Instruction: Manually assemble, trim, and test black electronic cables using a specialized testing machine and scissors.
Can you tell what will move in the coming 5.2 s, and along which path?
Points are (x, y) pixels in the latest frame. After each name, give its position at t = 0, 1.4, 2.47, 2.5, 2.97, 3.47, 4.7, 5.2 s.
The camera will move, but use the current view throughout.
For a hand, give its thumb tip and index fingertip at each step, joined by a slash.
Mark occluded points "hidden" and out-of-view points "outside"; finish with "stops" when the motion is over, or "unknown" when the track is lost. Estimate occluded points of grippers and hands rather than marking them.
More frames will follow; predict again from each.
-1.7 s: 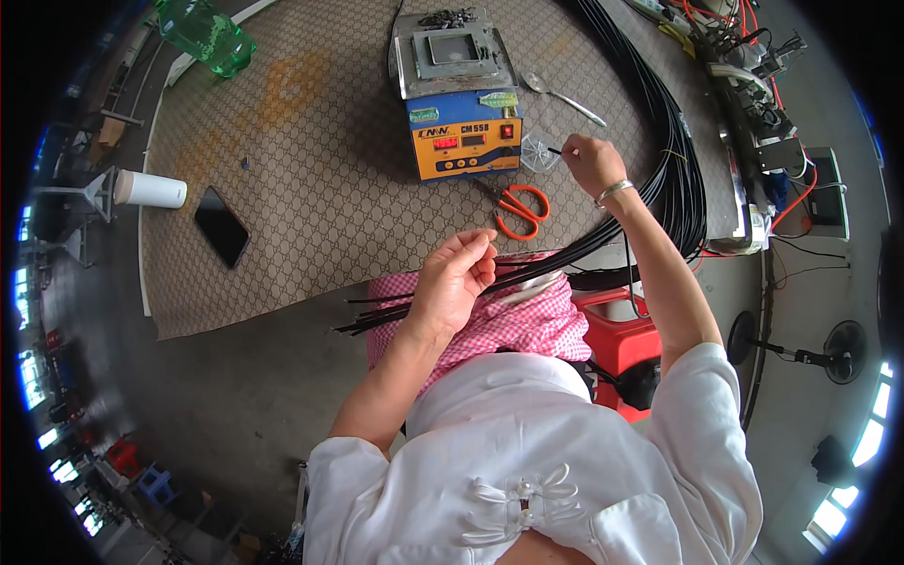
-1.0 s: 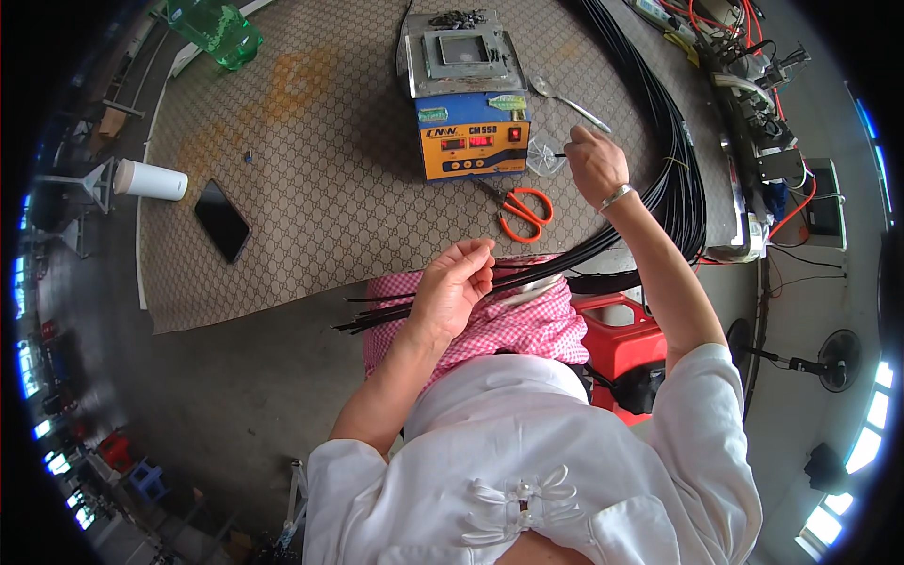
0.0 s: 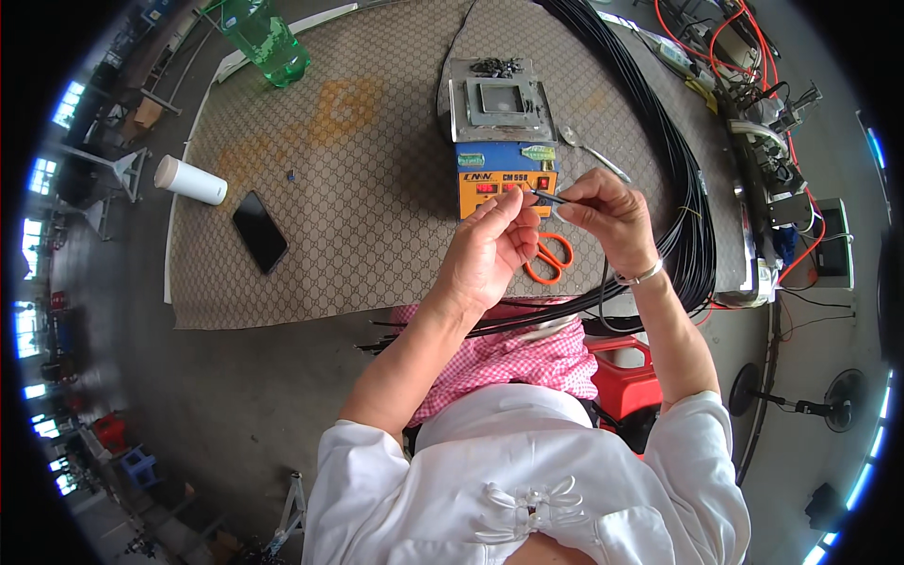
single black cable: (554, 199) (553, 142) (519, 105) (519, 105) (522, 101) stops
left hand: (510, 190)/(528, 198) (486, 209)/(502, 213) (478, 240)/(488, 239) unknown
right hand: (564, 211)/(570, 201) (561, 147)/(562, 138) (533, 100)/(529, 101) (533, 100)/(529, 101) (536, 95)/(534, 99) (542, 97)/(543, 101) stops

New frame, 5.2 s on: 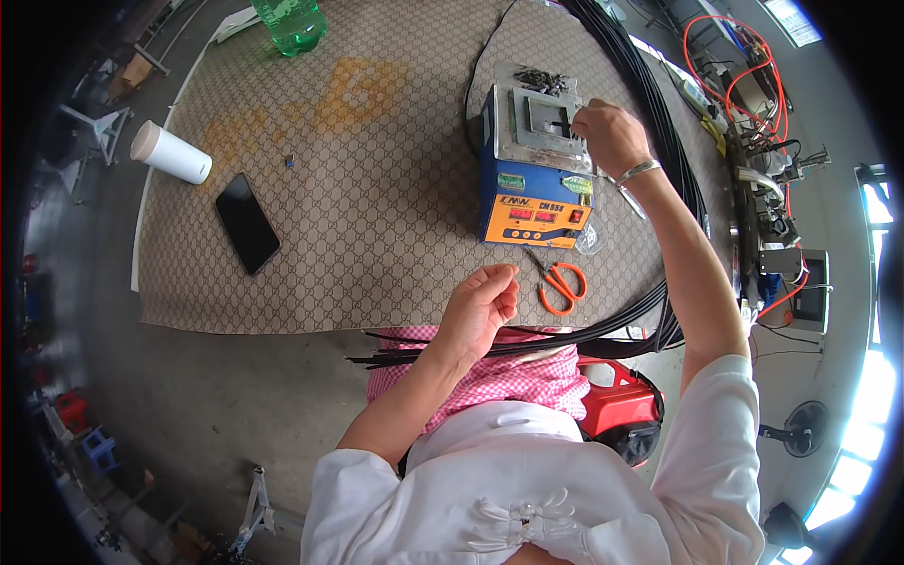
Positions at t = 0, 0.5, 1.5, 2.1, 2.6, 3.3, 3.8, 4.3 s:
single black cable: (566, 124) (566, 124) (571, 127) (574, 122) (573, 199) (573, 278) (558, 318) (540, 346)
left hand: (505, 271)/(513, 271) (504, 271)/(512, 270) (507, 272)/(515, 271) (505, 273)/(513, 272) (527, 249)/(531, 236) (565, 263)/(572, 248) (569, 274)/(572, 265) (558, 286)/(562, 275)
right hand: (579, 121)/(582, 125) (578, 123)/(580, 125) (588, 129)/(584, 131) (588, 119)/(582, 116) (584, 203)/(572, 208) (583, 277)/(564, 282) (570, 287)/(552, 289) (556, 274)/(554, 261)

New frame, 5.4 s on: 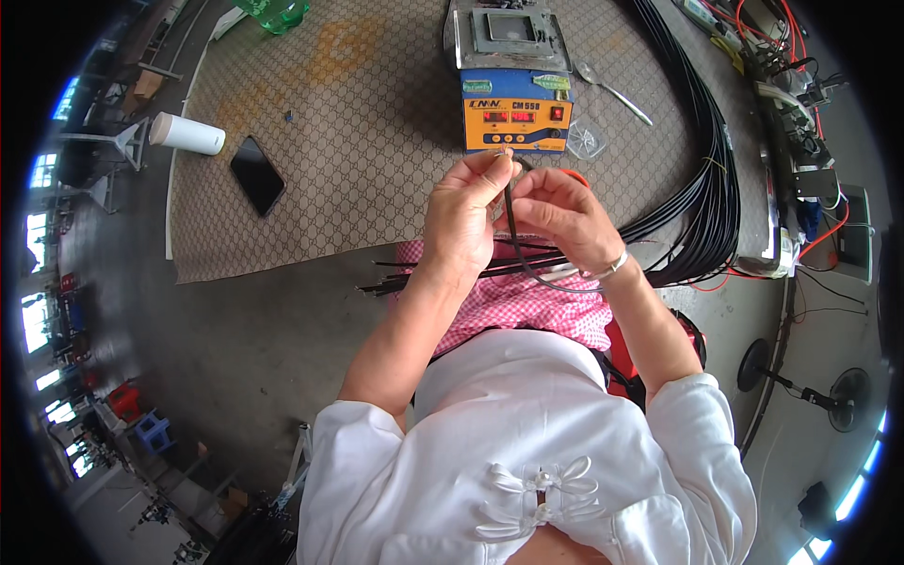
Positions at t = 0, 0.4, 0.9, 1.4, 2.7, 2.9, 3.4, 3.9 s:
single black cable: (510, 212) (551, 101) (538, 35) (535, 36) (507, 155) (517, 193) (488, 241) (481, 256)
orange-handled scissors: (562, 181) (562, 181) (562, 181) (562, 181) (562, 181) (562, 181) (546, 195) (574, 203)
left hand: (501, 158)/(505, 152) (487, 164)/(490, 155) (472, 174)/(477, 171) (472, 174)/(477, 171) (484, 135)/(500, 123) (491, 142)/(503, 131) (491, 175)/(501, 162) (499, 192)/(512, 184)
right hand: (521, 202)/(520, 195) (566, 120)/(566, 100) (549, 22)/(550, 28) (545, 20)/(549, 27) (509, 163)/(508, 154) (512, 172)/(508, 167) (555, 189)/(550, 171) (572, 177)/(543, 181)

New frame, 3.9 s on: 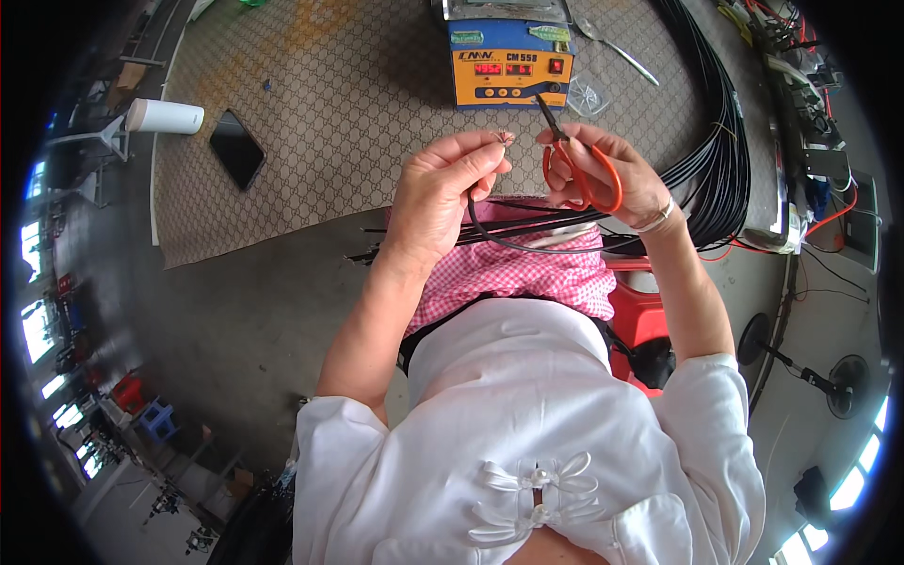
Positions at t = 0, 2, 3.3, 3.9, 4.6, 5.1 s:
orange-handled scissors: (576, 161) (577, 182) stops
right hand: (573, 133)/(542, 137) (558, 176)/(549, 198) (560, 179)/(541, 188) (559, 176)/(538, 185) (558, 175)/(538, 185) (552, 180)/(539, 188)

